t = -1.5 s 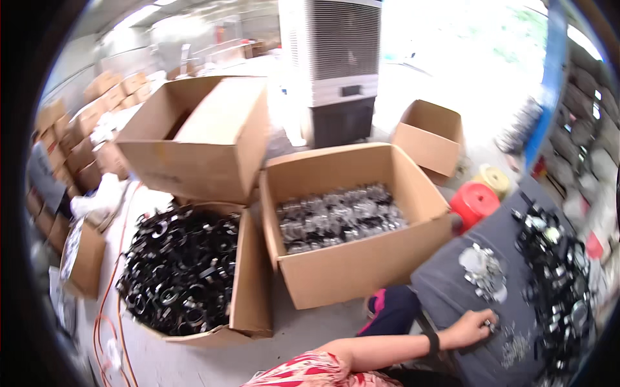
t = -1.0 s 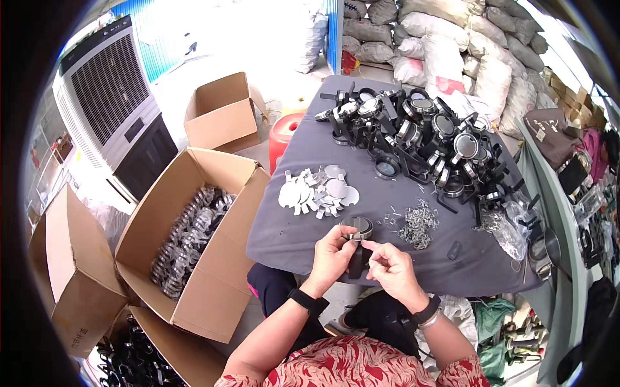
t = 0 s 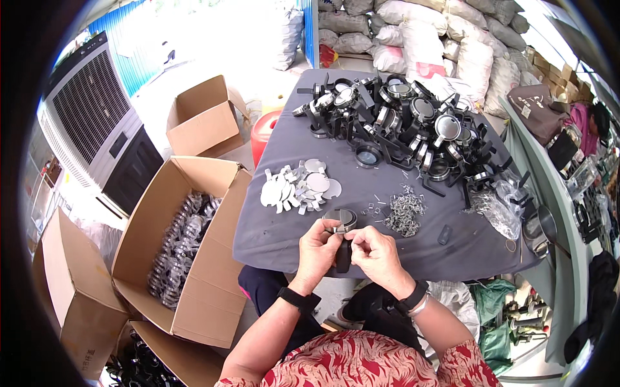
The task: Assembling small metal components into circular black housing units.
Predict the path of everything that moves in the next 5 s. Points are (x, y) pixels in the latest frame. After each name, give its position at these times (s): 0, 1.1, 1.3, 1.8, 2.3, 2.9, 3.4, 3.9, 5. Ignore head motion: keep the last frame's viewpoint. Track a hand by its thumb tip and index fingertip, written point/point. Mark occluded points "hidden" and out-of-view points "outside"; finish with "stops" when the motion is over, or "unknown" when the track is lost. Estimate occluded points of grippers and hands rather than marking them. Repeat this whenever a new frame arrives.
small flat dark pressing tool: (445, 235) (445, 235) (445, 235) (445, 235) (445, 235) (448, 233) (443, 230) (361, 241) hidden
left hand: (339, 234)/(339, 226) (339, 231)/(339, 225) (340, 231)/(339, 225) (337, 232)/(339, 226) (335, 234)/(338, 226) (336, 231)/(332, 228) (332, 229)/(330, 228) (338, 230)/(337, 231) (340, 238)/(326, 232)
right hand: (355, 246)/(359, 241) (351, 234)/(350, 232) (351, 234)/(350, 231) (348, 229)/(348, 225) (340, 234)/(349, 219) (445, 239)/(454, 232) (442, 237)/(451, 225) (359, 244)/(360, 238) (342, 230)/(342, 224)

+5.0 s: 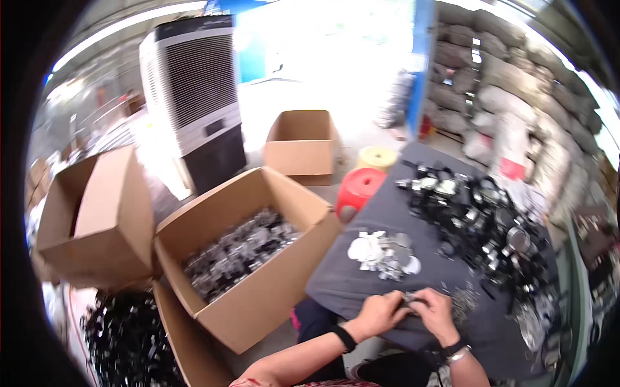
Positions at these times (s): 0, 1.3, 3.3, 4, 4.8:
black ring housing with metal lid: (411, 299) hidden (417, 309) (417, 322) (419, 293)
small flat dark pressing tool: hidden (477, 329) (467, 317) (478, 317) (487, 317)
left hand: (411, 310)/(402, 301) (157, 281)/(156, 282) (412, 306)/(413, 305) (409, 313)/(412, 309) (423, 286)/(421, 290)
right hand: (417, 304)/(419, 299) (478, 329)/(480, 330) (462, 317)/(468, 313) (423, 306)/(427, 303) (484, 321)/(485, 325)

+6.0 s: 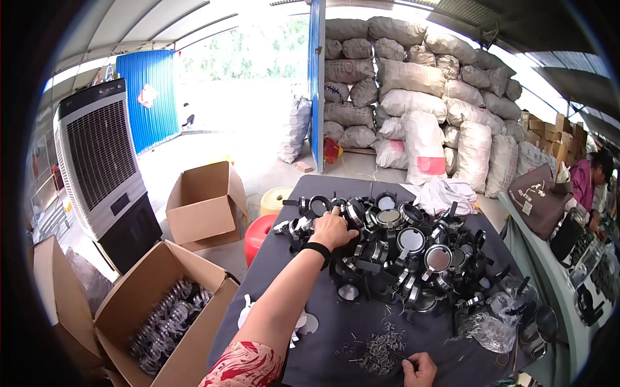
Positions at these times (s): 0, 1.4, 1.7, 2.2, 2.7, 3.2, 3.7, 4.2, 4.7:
black ring housing with metal lid: (353, 217) (297, 266) stops
black ring housing with handle: hidden hidden hidden hidden hidden outside (271, 356) (322, 355) (319, 354)
small flat dark pressing tool: (403, 358) (407, 355) (431, 349) hidden hidden hidden hidden (404, 354) (404, 354)
left hand: (356, 233)/(344, 227) (241, 281)/(241, 279) (121, 367)/(124, 371) unknown
right hand: (408, 362)/(413, 362) (407, 354)/(412, 354) (431, 343)/(432, 341) (395, 339)/(398, 329) (281, 286)/(286, 285) (270, 303)/(281, 299) outside outside/(328, 385) (385, 349)/(386, 345)

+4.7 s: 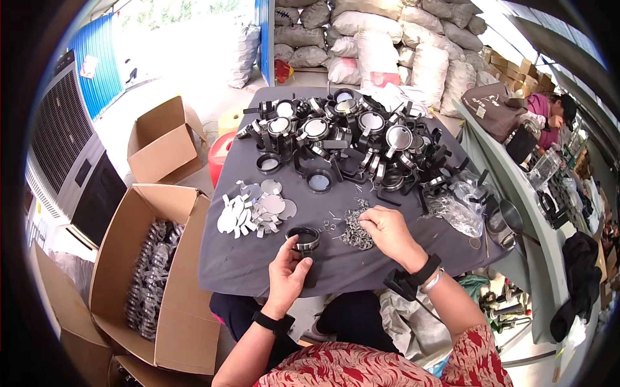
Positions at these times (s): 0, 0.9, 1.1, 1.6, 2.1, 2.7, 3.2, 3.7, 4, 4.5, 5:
round metal lid with tab: hidden hidden hidden hidden hidden (284, 202) (312, 214) (327, 254) (325, 255) (315, 246) (304, 236)
left hand: (310, 261)/(298, 237) (311, 260)/(299, 236) (311, 260)/(299, 235) (308, 260)/(297, 236) (313, 262)/(302, 239) (313, 264)/(302, 243) (300, 260)/(295, 239) (301, 259)/(296, 239) (298, 260)/(295, 239) (299, 262)/(286, 232) (313, 264)/(289, 231)
right hand: (364, 222)/(364, 220) (346, 261)/(346, 259) (344, 272)/(347, 271) (354, 262)/(359, 264) (309, 209)/(308, 203) (297, 189)/(295, 189) (320, 209)/(323, 208) (325, 280)/(329, 276) (324, 280)/(329, 278) (323, 242)/(325, 234) (315, 249)/(313, 242)

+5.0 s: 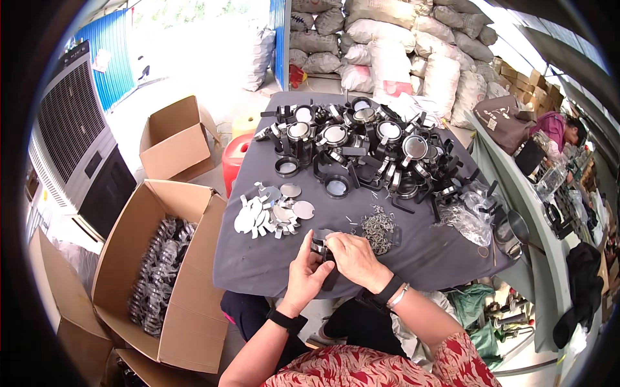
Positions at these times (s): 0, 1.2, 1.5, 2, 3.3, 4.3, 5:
left hand: (331, 265)/(308, 232) (325, 256)/(326, 243) (320, 254)/(323, 245) (304, 255)/(309, 248) (321, 252)/(324, 244) (318, 254)/(321, 245) (309, 253)/(313, 246)
right hand: (334, 250)/(333, 243) (333, 252)/(334, 248) (371, 225)/(371, 225) (338, 229)/(338, 229) (335, 253)/(337, 249) (407, 243)/(408, 241) (424, 231)/(425, 229)

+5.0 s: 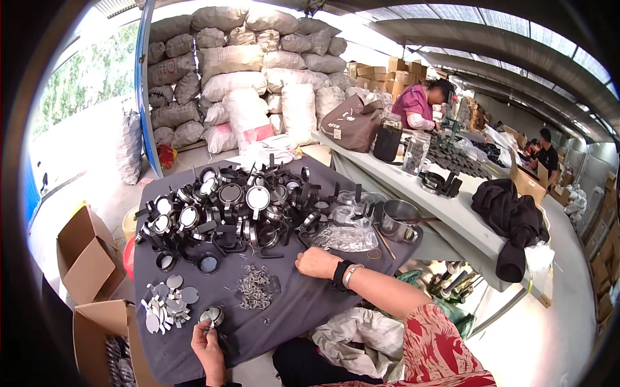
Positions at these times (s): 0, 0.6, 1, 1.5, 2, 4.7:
left hand: (213, 330)/(212, 322) (211, 326)/(211, 316) (214, 330)/(213, 322) (216, 327)/(214, 320) (215, 328)/(214, 319) (227, 310)/(229, 310)
right hand: (305, 266)/(306, 262) (310, 268)/(309, 267) (272, 284)/(271, 281) (225, 318)/(226, 320) (223, 316)/(226, 313) unknown

